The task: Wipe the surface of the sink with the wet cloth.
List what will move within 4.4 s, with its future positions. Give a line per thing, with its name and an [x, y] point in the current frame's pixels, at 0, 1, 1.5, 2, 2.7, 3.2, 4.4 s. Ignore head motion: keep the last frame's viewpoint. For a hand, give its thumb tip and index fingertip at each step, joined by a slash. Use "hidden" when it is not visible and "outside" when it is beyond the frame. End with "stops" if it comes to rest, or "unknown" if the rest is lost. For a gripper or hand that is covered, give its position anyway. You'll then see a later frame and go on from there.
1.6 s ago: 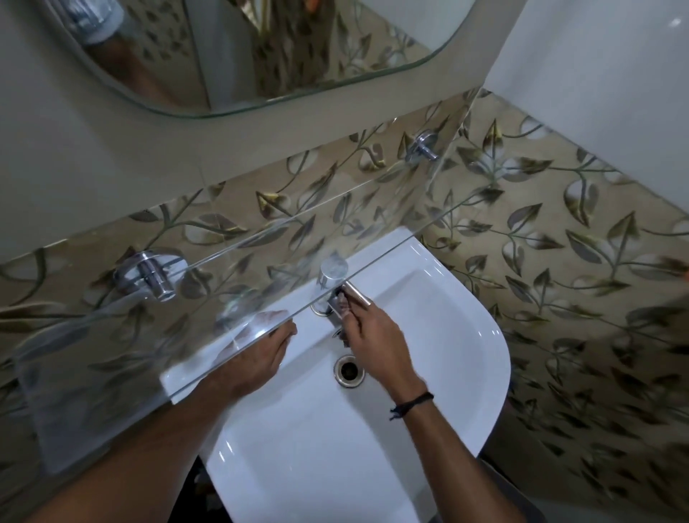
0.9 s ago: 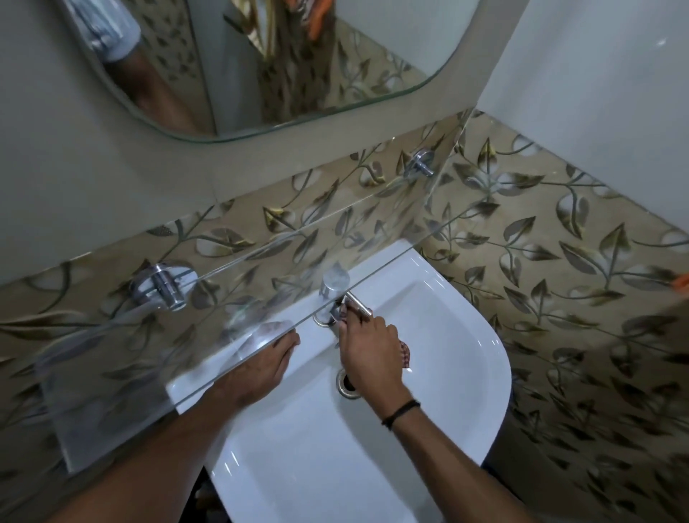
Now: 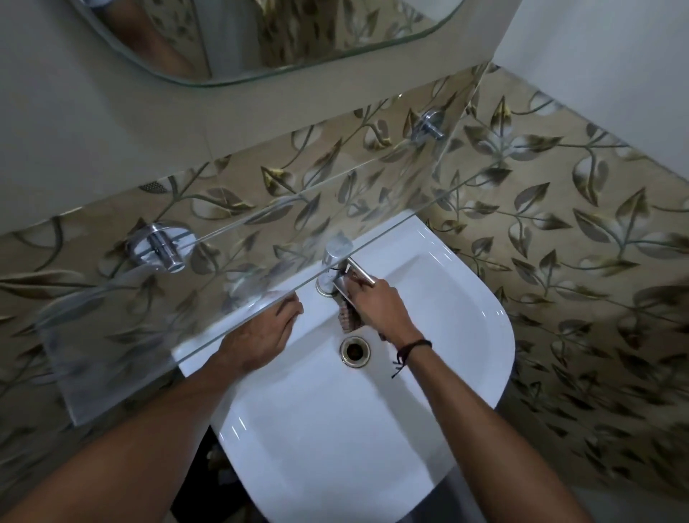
red and white checkered cloth: [349, 314] [369, 325] [348, 297] [321, 259] [338, 215] [328, 276] [327, 260]
right hand: [349, 281]/[353, 294] [379, 274]/[367, 292] [334, 252]/[324, 264] [324, 260]/[313, 256] [305, 271]/[317, 274] [336, 295]/[316, 289] [344, 268]/[319, 240]

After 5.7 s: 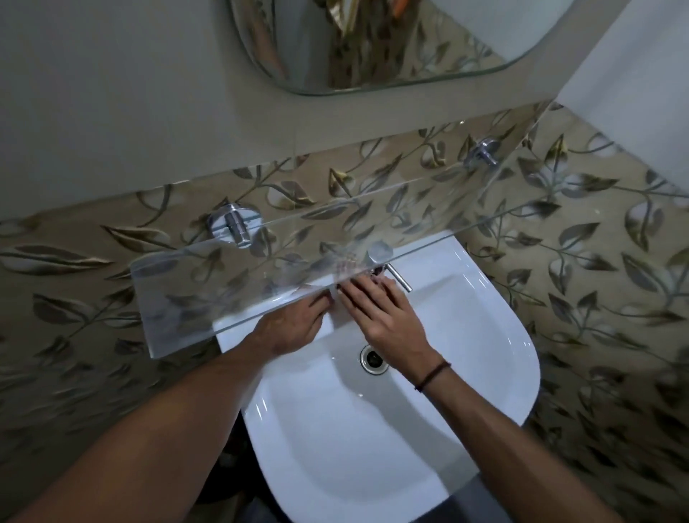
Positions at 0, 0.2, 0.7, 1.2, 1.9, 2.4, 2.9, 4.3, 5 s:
red and white checkered cloth: [351, 271] [384, 283] [388, 297] [393, 311] [407, 339] [360, 318] [373, 311] [422, 297] [399, 312]
right hand: [365, 301]/[350, 282] [352, 292]/[345, 268] [375, 315]/[371, 305] [385, 308]/[392, 292] [433, 326]/[412, 320] [366, 317]/[388, 305] [377, 300]/[393, 299] [421, 293]/[429, 293] [394, 304]/[394, 302]

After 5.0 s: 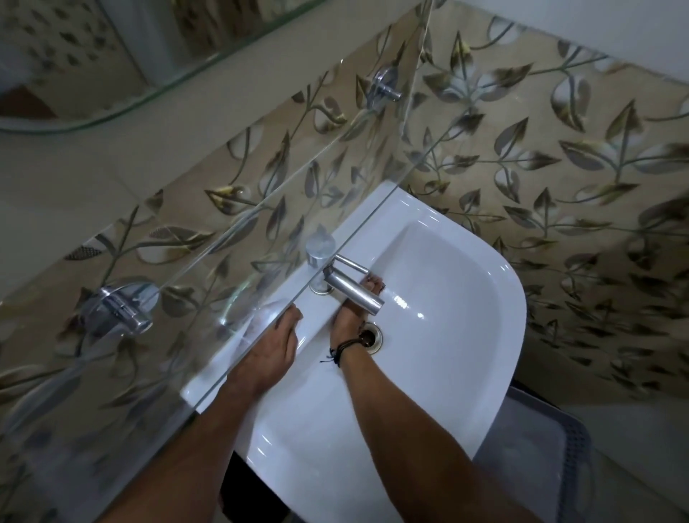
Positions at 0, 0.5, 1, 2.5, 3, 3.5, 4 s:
red and white checkered cloth: [369, 285] [388, 249] [332, 328] [308, 377] [293, 412] stops
right hand: [361, 280]/[361, 277] [388, 247]/[400, 238] [345, 306]/[358, 296] [301, 367]/[320, 357] [274, 413]/[267, 421] [267, 406]/[279, 398] [265, 409]/[277, 394]

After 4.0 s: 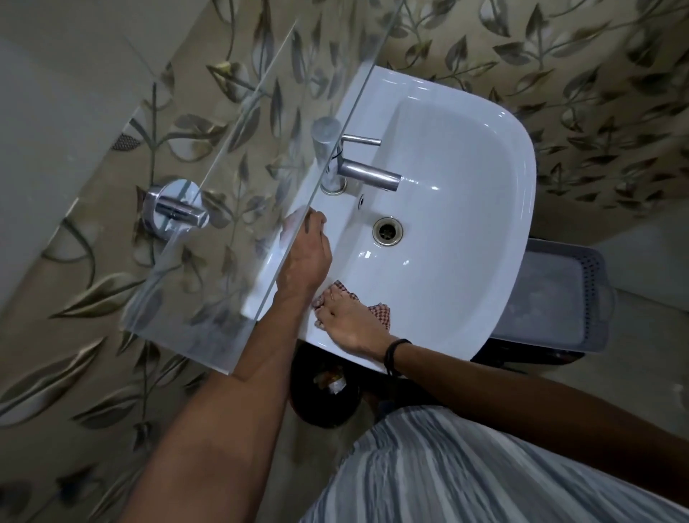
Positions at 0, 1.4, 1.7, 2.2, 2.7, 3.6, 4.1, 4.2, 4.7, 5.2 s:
red and white checkered cloth: [349, 305] [359, 318] [417, 290] [421, 311] [411, 320] [425, 242] [411, 260] [423, 233] [393, 248] [408, 190]
left hand: [313, 232]/[321, 224] [311, 234]/[320, 227] [310, 233]/[320, 226] [313, 235]/[320, 225] [334, 230]/[333, 228] stops
right hand: [320, 308]/[324, 298] [346, 331]/[336, 308] [392, 311]/[392, 292] [402, 326]/[394, 318] [396, 336]/[391, 326] [423, 272]/[412, 256] [412, 291]/[389, 274] [417, 263]/[397, 241] [389, 280]/[370, 260] [387, 215]/[379, 189]

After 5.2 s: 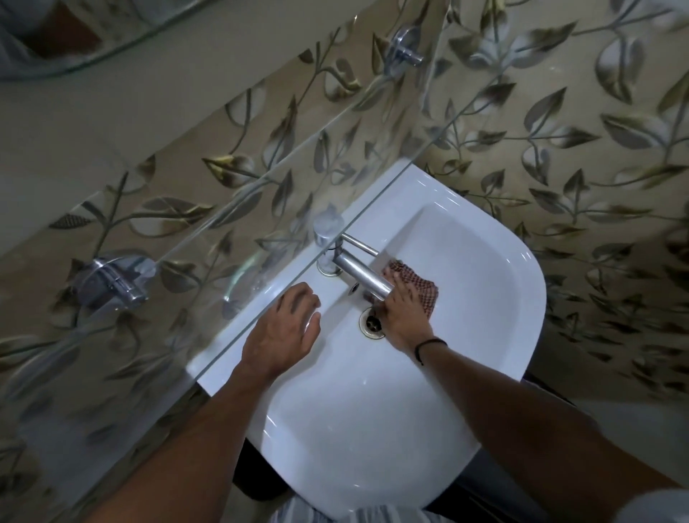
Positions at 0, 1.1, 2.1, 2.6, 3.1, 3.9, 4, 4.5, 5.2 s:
red and white checkered cloth: [409, 289] [453, 286] [444, 248] [460, 313] [453, 314] [438, 245] [437, 244] [465, 328] [465, 317]
right hand: [380, 306]/[381, 278] [447, 313]/[433, 292] [446, 271]/[433, 254] [441, 345]/[443, 292] [434, 334]/[456, 268] [448, 262]/[437, 238] [452, 263]/[436, 237] [457, 350]/[468, 321] [463, 333]/[467, 301]

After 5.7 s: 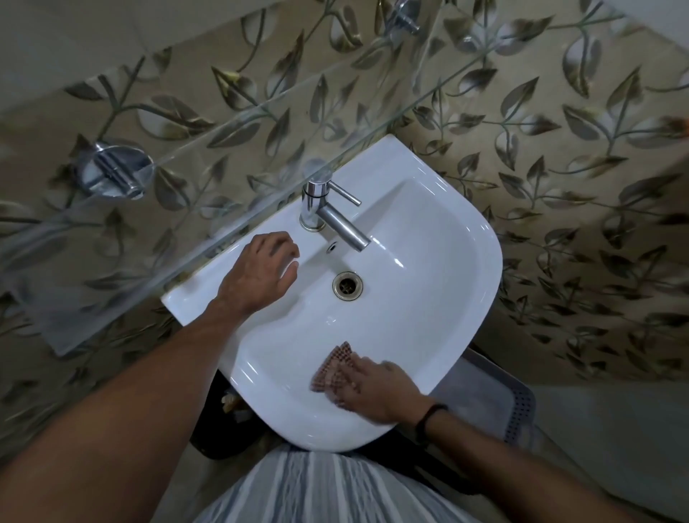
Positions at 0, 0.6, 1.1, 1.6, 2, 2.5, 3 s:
red and white checkered cloth: [337, 373] [365, 345] [365, 355] [308, 357] [333, 374] [402, 311] [417, 311]
right hand: [337, 391]/[340, 369] [348, 366]/[367, 337] [358, 371]/[359, 340] [290, 380]/[305, 356] [343, 378]/[342, 371] [417, 295]/[397, 294] [427, 294]/[409, 291]

